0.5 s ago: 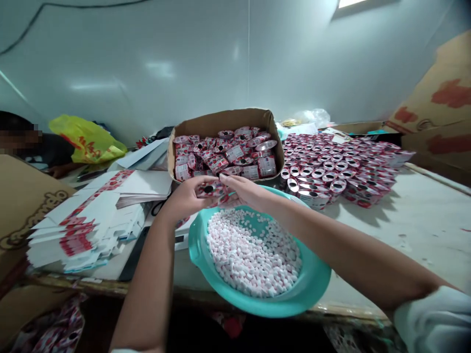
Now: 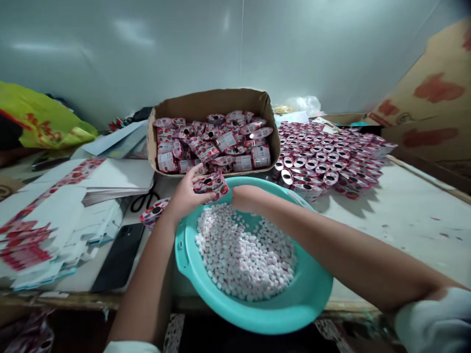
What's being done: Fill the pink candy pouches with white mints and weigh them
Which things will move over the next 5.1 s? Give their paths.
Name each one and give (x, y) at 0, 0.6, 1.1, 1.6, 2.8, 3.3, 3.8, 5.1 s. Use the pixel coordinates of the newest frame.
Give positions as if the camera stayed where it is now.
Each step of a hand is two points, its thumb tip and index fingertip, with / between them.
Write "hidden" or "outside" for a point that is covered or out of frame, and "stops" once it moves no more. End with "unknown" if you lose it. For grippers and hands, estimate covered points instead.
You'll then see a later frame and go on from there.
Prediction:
left hand: (218, 196)/(204, 165) (218, 198)/(214, 177) (216, 195)/(212, 175) (217, 195)/(213, 175) (218, 197)/(215, 177) stops

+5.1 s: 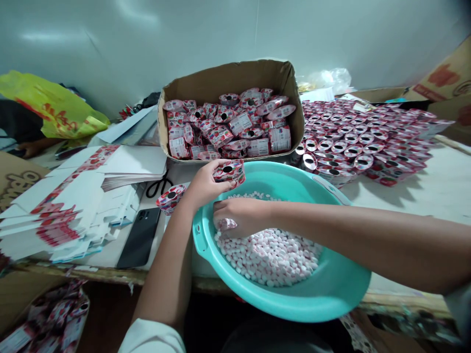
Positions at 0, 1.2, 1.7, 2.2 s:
right hand: (225, 236)/(224, 233) (227, 233)/(216, 226) (227, 234)/(214, 220) (228, 235)/(218, 220)

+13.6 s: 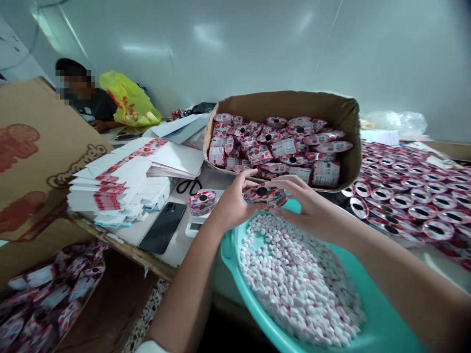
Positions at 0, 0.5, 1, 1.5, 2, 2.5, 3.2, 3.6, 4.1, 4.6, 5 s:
pink candy pouch: (264, 195) (276, 207) (265, 210) (266, 222) (260, 217) stops
left hand: (271, 207)/(259, 173) (176, 170)/(175, 166) (192, 196)/(191, 190) (199, 202)/(191, 187) (191, 195)/(184, 182) (194, 196)/(186, 183) (195, 195)/(189, 188) stops
right hand: (272, 205)/(263, 186) (279, 203)/(277, 199) (259, 204)/(259, 200) (258, 225)/(258, 217) (252, 251)/(249, 252) (254, 240)/(249, 244) (257, 239)/(254, 243) stops

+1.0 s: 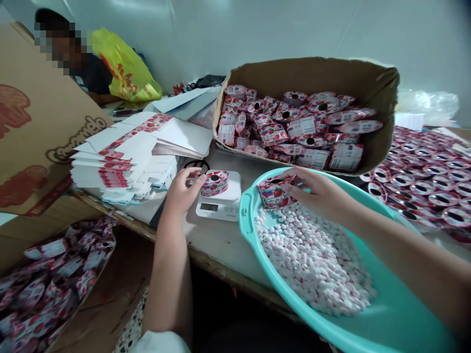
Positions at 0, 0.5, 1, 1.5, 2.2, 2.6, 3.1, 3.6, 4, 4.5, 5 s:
pink candy pouch: (278, 192) (277, 204) (271, 200) stops
left hand: (205, 175)/(202, 170) (211, 182)/(202, 166) (204, 174)/(195, 160) (206, 175)/(196, 162) (207, 175)/(200, 167) (206, 174)/(202, 168) (206, 173)/(201, 168) (206, 174)/(202, 169) (206, 174)/(202, 168) (187, 170)/(185, 169) (186, 171)/(186, 171)
right hand: (279, 184)/(277, 181) (273, 206)/(273, 199) (267, 231)/(263, 232) (268, 221)/(261, 225) (271, 220)/(266, 224) (268, 220)/(266, 224) (268, 220)/(265, 223) (266, 222)/(266, 224) (267, 223)/(268, 224) (266, 224)/(267, 225) (270, 202)/(272, 204)

